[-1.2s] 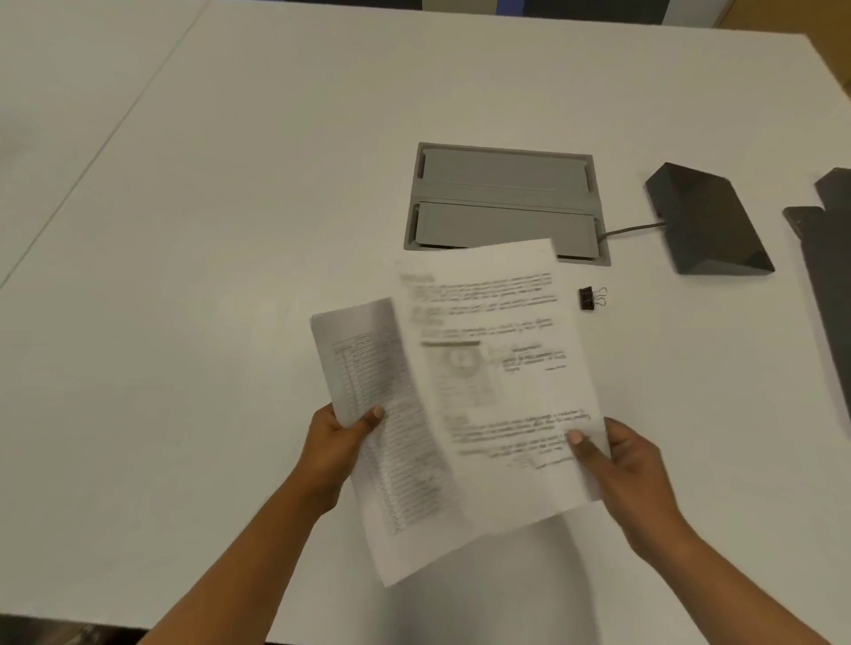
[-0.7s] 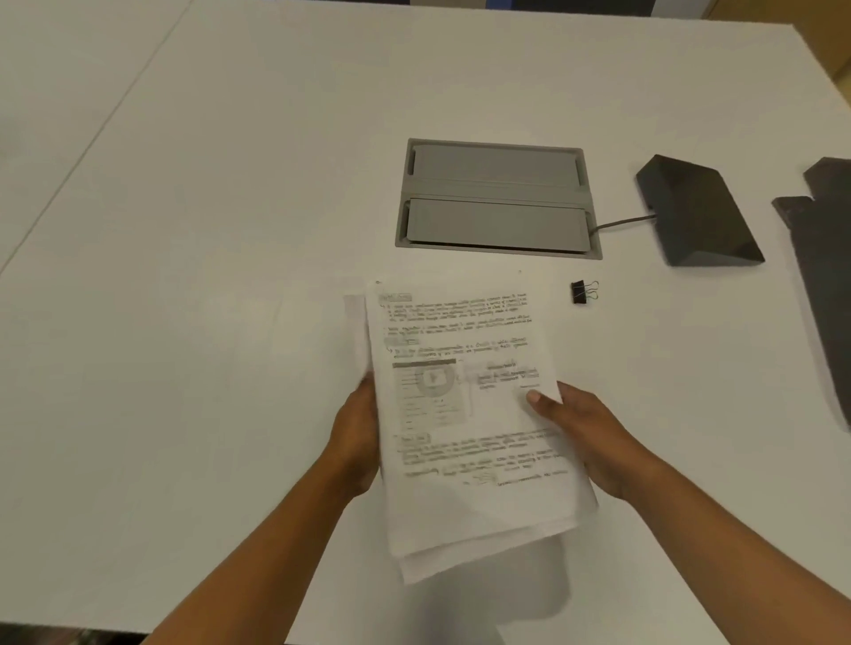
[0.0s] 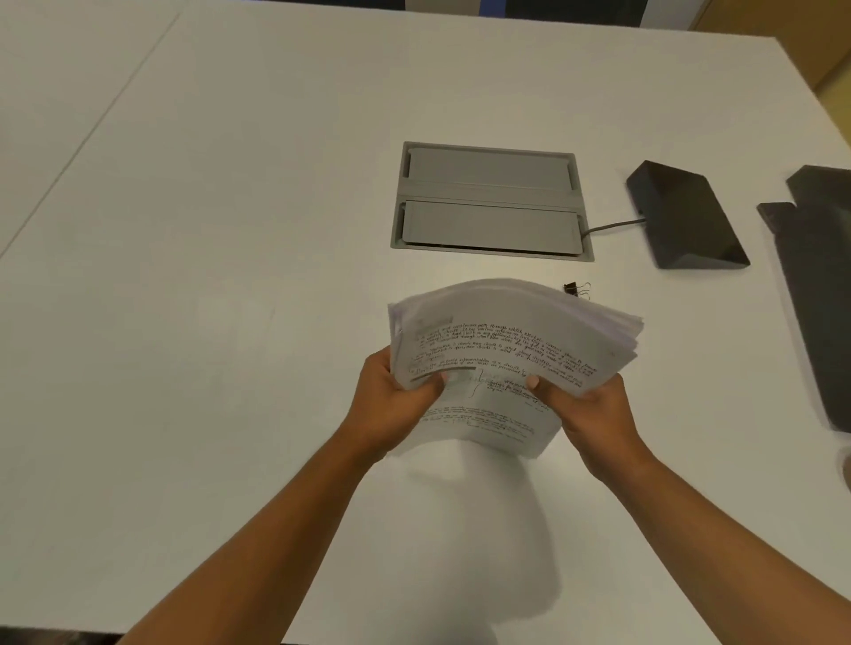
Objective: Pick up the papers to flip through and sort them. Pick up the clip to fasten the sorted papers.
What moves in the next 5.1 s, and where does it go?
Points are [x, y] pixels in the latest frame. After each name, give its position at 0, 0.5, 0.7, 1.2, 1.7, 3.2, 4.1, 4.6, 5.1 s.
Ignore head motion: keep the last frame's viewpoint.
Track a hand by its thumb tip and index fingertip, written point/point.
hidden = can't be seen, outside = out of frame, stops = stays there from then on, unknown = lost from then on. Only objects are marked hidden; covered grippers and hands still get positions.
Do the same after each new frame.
stack of written papers: [495, 366] [478, 394] [481, 388] [516, 339] [495, 315] [469, 369] [466, 370] [469, 370] [471, 375]
black binder clip: [573, 289] [573, 289] [573, 289] [573, 289] [573, 289] [560, 289] [468, 269] [456, 308] [449, 327]
left hand: [450, 370]/[450, 339] [398, 338]/[432, 328] [432, 379]/[435, 351] [462, 345]/[466, 310] [448, 337]/[448, 310] [424, 303]/[429, 299] [419, 306]/[422, 302] [421, 310]/[425, 305] [423, 314]/[426, 306]
right hand: [526, 377]/[536, 341] [523, 412]/[531, 369] [515, 412]/[524, 373] [527, 365]/[537, 324] [509, 359]/[518, 328] [566, 279]/[571, 284] [468, 277]/[469, 259] [452, 314]/[464, 302] [455, 331]/[461, 317]

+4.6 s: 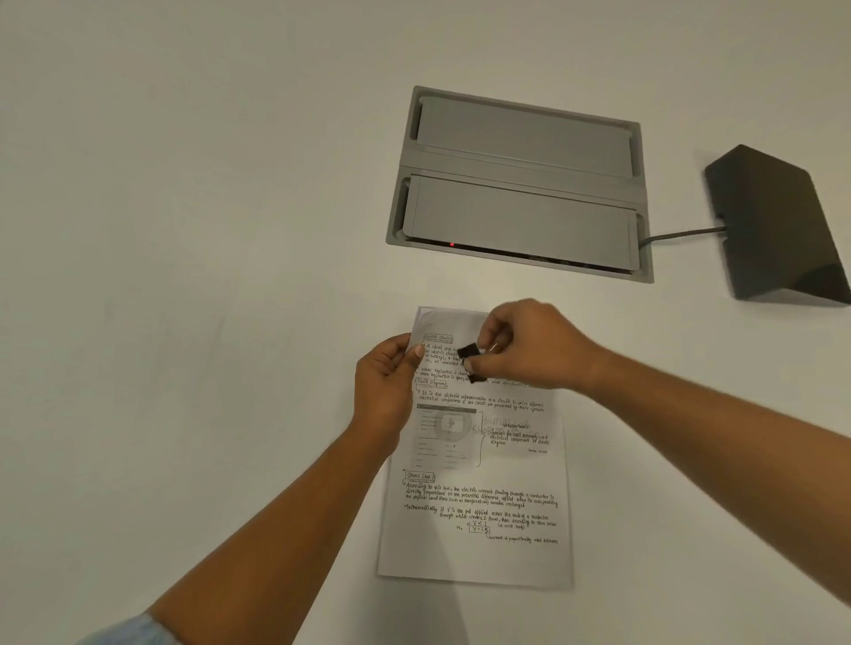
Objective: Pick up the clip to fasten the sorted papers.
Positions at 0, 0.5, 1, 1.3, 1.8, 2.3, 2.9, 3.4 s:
stack of written papers: [481, 442] [483, 447] [485, 445] [486, 446] [485, 453] [485, 437] [483, 372] [486, 381]
black binder clip: [472, 359] [457, 371] [477, 323] [468, 319] [459, 326] [446, 313] [458, 255] [452, 268]
left hand: [422, 348]/[428, 339] [424, 352]/[430, 342] [423, 353]/[431, 344] [425, 352]/[431, 341] [426, 357]/[432, 344] [417, 349]/[423, 337] [400, 356]/[401, 355] [411, 391]/[396, 369]
right hand: [466, 367]/[483, 349] [466, 380]/[475, 356] [487, 339]/[497, 317] [484, 316]/[488, 305] [471, 325]/[465, 299] [568, 351]/[550, 357] [541, 354]/[540, 349] [537, 383]/[564, 352]

